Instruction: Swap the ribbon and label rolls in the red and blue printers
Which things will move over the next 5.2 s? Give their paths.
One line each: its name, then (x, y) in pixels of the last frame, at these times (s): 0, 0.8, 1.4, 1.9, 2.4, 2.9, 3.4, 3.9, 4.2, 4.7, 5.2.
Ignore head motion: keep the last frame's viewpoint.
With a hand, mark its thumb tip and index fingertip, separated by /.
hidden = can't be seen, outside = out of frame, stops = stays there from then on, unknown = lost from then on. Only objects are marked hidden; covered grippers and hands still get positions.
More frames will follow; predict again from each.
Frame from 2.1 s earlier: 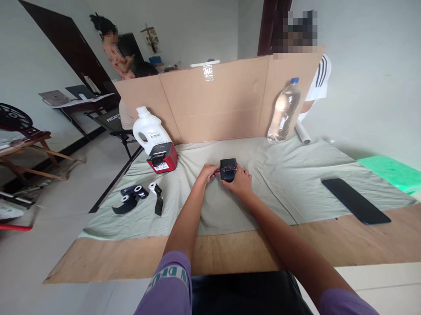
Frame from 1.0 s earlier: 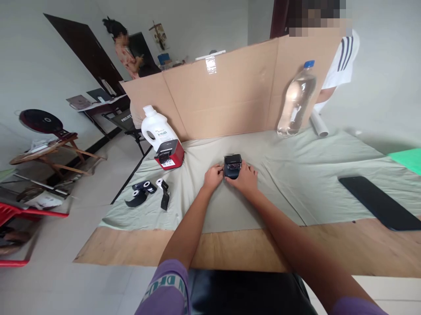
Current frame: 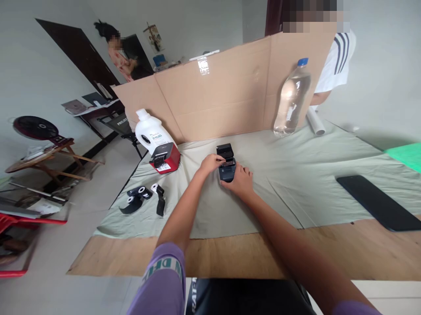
black ribbon roll with white core: (159, 193) (159, 193) (158, 194) (194, 156) (227, 172) (218, 169) (226, 165) (227, 167) (227, 166) hidden hidden
left hand: (224, 163)/(226, 162) (179, 175)/(178, 172) (159, 188)/(156, 185) (191, 151)/(189, 146) (229, 170)/(226, 161) (216, 167)/(213, 160) (225, 171)/(223, 162) (229, 176)/(232, 168) (229, 175)/(232, 168) (224, 174)/(230, 171) (226, 177)/(232, 173)
right hand: (223, 180)/(236, 163) (223, 180)/(236, 163) (223, 180)/(236, 163) (223, 178)/(236, 162) (232, 170)/(232, 154) (221, 169)/(216, 165) (231, 161)/(226, 157) (230, 160)/(224, 158) (228, 159)/(227, 155) (231, 156)/(226, 155) (231, 164)/(229, 157)

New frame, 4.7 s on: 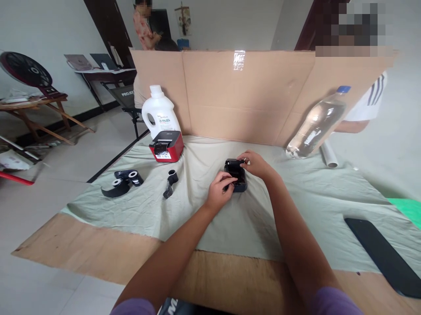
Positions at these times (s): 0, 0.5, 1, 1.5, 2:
left hand: (232, 183)/(240, 181) (233, 186)/(240, 183) (225, 182)/(233, 173) (220, 183)/(229, 168) (221, 178)/(229, 171)

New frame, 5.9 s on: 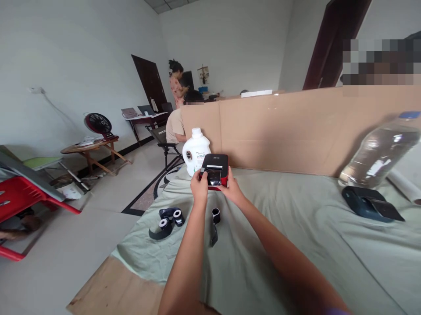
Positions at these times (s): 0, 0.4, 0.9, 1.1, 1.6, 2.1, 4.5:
red printer with black lid: (215, 171) (285, 197) (285, 211) (285, 212) (286, 212) (284, 214) (280, 204)
left hand: (205, 172)/(204, 169) (270, 202)/(266, 196) (271, 216)/(266, 209) (273, 217)/(266, 209) (272, 216)/(271, 212) (266, 209)/(265, 215) (265, 209)/(268, 210)
right hand: (219, 185)/(231, 163) (285, 218)/(304, 188) (289, 232)/(303, 203) (288, 233)/(302, 203) (288, 233)/(300, 203) (289, 233)/(299, 203) (200, 184)/(201, 180)

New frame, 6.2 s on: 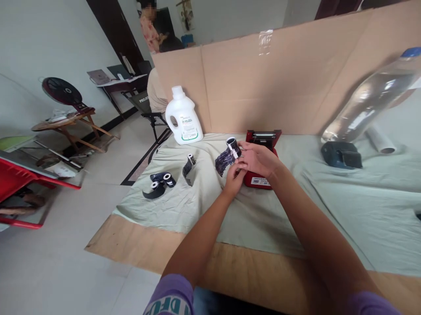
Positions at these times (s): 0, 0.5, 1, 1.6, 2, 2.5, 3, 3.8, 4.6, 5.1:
black ribbon roll with white core: (231, 151) (242, 149) (248, 149) (251, 146) (258, 156) (258, 161) hidden hidden hidden hidden
left hand: (247, 167)/(247, 168) (247, 167)/(249, 166) (247, 167)/(251, 165) (258, 152)/(257, 149) (254, 158)/(263, 152) (258, 161)/(262, 161) (260, 161)/(265, 161) (248, 161)/(249, 149) stops
right hand: (241, 148)/(238, 146) (249, 137)/(247, 144) (255, 145)/(255, 140) (265, 140)/(262, 142) (263, 156)/(259, 154) (264, 160)/(258, 157) (281, 131)/(278, 135) (279, 161)/(274, 149) stops

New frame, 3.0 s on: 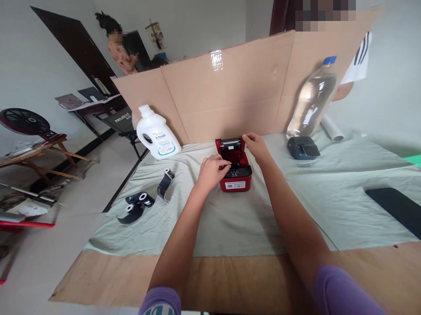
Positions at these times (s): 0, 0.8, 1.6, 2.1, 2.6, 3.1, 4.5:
left hand: (228, 165)/(233, 165) (219, 167)/(220, 155) (219, 168)/(219, 158) (219, 168)/(220, 158) (221, 161)/(219, 157) (222, 166)/(219, 158) (222, 166)/(220, 159)
right hand: (242, 135)/(242, 139) (246, 163)/(242, 152) (246, 163)/(242, 152) (247, 163)/(242, 152) (247, 157)/(242, 152) (246, 164)/(242, 153) (245, 161)/(240, 151)

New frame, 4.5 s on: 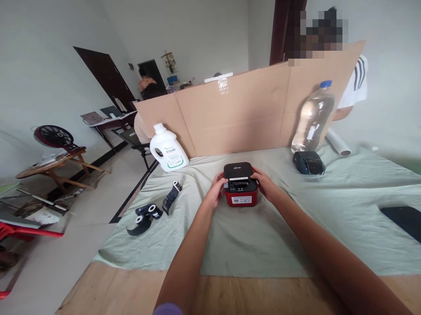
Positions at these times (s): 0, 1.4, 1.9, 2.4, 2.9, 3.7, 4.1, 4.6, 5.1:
small dark blue printer: (309, 164) (309, 164) (309, 164) (309, 164) (309, 164) (309, 164) (309, 164) (304, 163) (255, 180)
red printer with black lid: (240, 185) (241, 184) (240, 185) (240, 184) (242, 186) (180, 171) stops
black roll with long loose tail: (173, 194) (178, 184) (177, 186) (175, 214) stops
left hand: (229, 180)/(226, 173) (182, 187)/(181, 181) (178, 186)/(178, 181) (174, 204)/(174, 199) (230, 185)/(230, 176) (170, 173)/(170, 166) (190, 194)/(191, 182) (283, 250)/(286, 225) (292, 270)/(292, 238)
right hand: (251, 175)/(246, 166) (255, 175)/(249, 169) (255, 175)/(249, 169) (255, 174)/(249, 169) (249, 197)/(250, 176) (177, 179)/(181, 161) (243, 185)/(241, 174) (298, 163)/(313, 155) (250, 183)/(258, 169)

